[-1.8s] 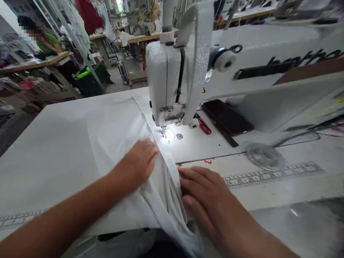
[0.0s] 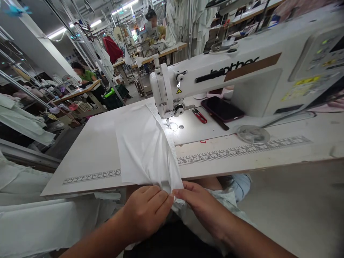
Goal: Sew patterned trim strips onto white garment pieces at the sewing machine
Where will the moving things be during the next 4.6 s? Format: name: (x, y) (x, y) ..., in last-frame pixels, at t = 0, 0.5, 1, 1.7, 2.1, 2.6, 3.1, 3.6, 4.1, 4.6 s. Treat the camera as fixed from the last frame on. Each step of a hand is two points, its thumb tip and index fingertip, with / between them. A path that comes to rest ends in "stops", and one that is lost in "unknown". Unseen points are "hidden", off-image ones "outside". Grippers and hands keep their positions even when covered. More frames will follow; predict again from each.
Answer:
white garment with patterned trim: (156, 163) (154, 161) (153, 156) (149, 155) (155, 152) (157, 149) (159, 167) (151, 155) (156, 169) (156, 154)
left hand: (169, 204)/(173, 199) (175, 195)/(170, 198) (177, 189)/(175, 187) (196, 167)/(198, 161) (218, 173)/(223, 171) (212, 180)/(210, 181) (162, 159)/(162, 142) (176, 141)/(177, 138) (174, 145)/(174, 142) (169, 134)/(169, 130)
right hand: (170, 188)/(163, 192) (171, 188)/(164, 189) (174, 188)/(166, 187) (206, 163)/(206, 160) (222, 185)/(226, 192) (225, 182)/(210, 177) (201, 195)/(193, 192) (191, 188)/(183, 191) (201, 192)/(193, 193) (190, 175)/(186, 175)

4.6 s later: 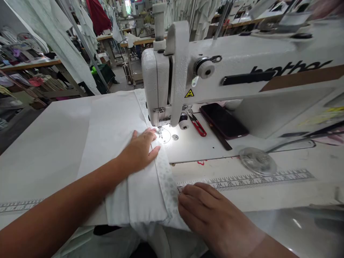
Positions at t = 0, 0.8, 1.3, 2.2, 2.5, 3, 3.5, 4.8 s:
white garment with patterned trim: (137, 176) (133, 167) (130, 149) (129, 129) (128, 128) (128, 129) (128, 154) (142, 157)
left hand: (158, 147)/(157, 140) (167, 210)/(173, 210) (160, 171)/(164, 174) (155, 138)/(157, 140) (154, 137)/(156, 139) (154, 136)/(155, 140) (154, 136)/(157, 138) (157, 149)/(162, 143)
right hand: (183, 218)/(175, 213) (183, 219)/(169, 199) (174, 175)/(164, 167) (173, 150)/(168, 153) (175, 152)/(169, 154) (171, 151)/(168, 154) (168, 155)/(158, 151) (176, 146)/(165, 144)

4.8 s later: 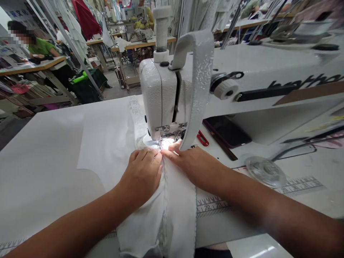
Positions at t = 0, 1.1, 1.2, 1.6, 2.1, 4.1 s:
white garment with patterned trim: (142, 176) (144, 184) (145, 184) (147, 186) (151, 186) (145, 182)
left hand: (158, 166)/(164, 158) (158, 160)/(161, 156) (158, 160)/(162, 154) (158, 160)/(161, 157) (156, 160)/(159, 159) (152, 157)/(157, 148)
right hand: (179, 160)/(167, 157) (170, 151)/(177, 157) (171, 150)/(176, 156) (173, 150)/(179, 157) (172, 147)/(179, 152) (173, 144)/(178, 144)

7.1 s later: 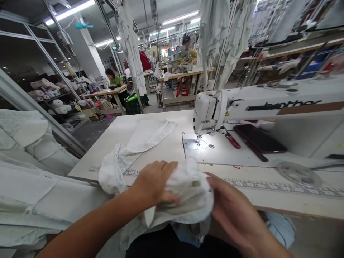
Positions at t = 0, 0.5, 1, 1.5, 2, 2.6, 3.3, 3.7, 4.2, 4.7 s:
white garment with patterned trim: (150, 186) (158, 170) (141, 161) (131, 155) (131, 154) (130, 154) (130, 152) (130, 151) (129, 152) (127, 150)
left hand: (177, 198)/(174, 169) (111, 150)/(109, 154) unknown

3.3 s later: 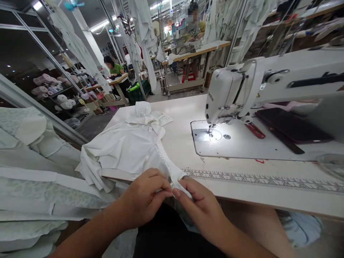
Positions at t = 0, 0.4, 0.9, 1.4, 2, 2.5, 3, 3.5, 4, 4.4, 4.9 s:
white garment with patterned trim: (132, 149) (132, 148) (131, 149) (129, 147) (132, 149) (132, 145) (140, 133) (156, 132) (159, 131) (162, 130) (162, 128)
left hand: (167, 191)/(171, 196) (175, 190)/(171, 187) (196, 172)/(187, 178) (174, 162)/(178, 157) (134, 126)/(136, 116) (172, 158)/(181, 155) (202, 129)/(202, 127) (211, 145)/(214, 147) (210, 141)/(214, 142) (210, 142)/(213, 144) (212, 139)/(214, 140)
right hand: (174, 188)/(173, 199) (178, 193)/(186, 205) (202, 165)/(200, 167) (196, 167)/(186, 147) (171, 66)/(165, 66) (208, 172)/(197, 164) (215, 156)/(212, 143) (228, 148)/(215, 142) (223, 146)/(214, 141) (224, 147)/(213, 139) (228, 146)/(213, 140)

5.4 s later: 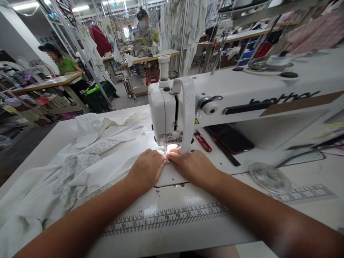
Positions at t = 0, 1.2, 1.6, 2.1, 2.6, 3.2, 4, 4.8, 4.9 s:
dark metal ruler: (224, 149) (224, 149) (211, 132) (213, 139) (204, 145) stops
left hand: (166, 161)/(164, 166) (166, 163)/(166, 164) (165, 161)/(165, 162) (166, 160)/(164, 161) (164, 159)/(163, 164) (163, 158)/(162, 164) (164, 158)/(162, 165) (164, 158)/(162, 161) (166, 159)/(163, 159)
right hand: (176, 159)/(174, 164) (184, 154)/(185, 160) (216, 143)/(207, 144) (219, 147)/(212, 135) (185, 157)/(173, 157) (182, 157)/(171, 157) (180, 156)/(171, 160) (176, 156)/(168, 160) (178, 157)/(169, 160)

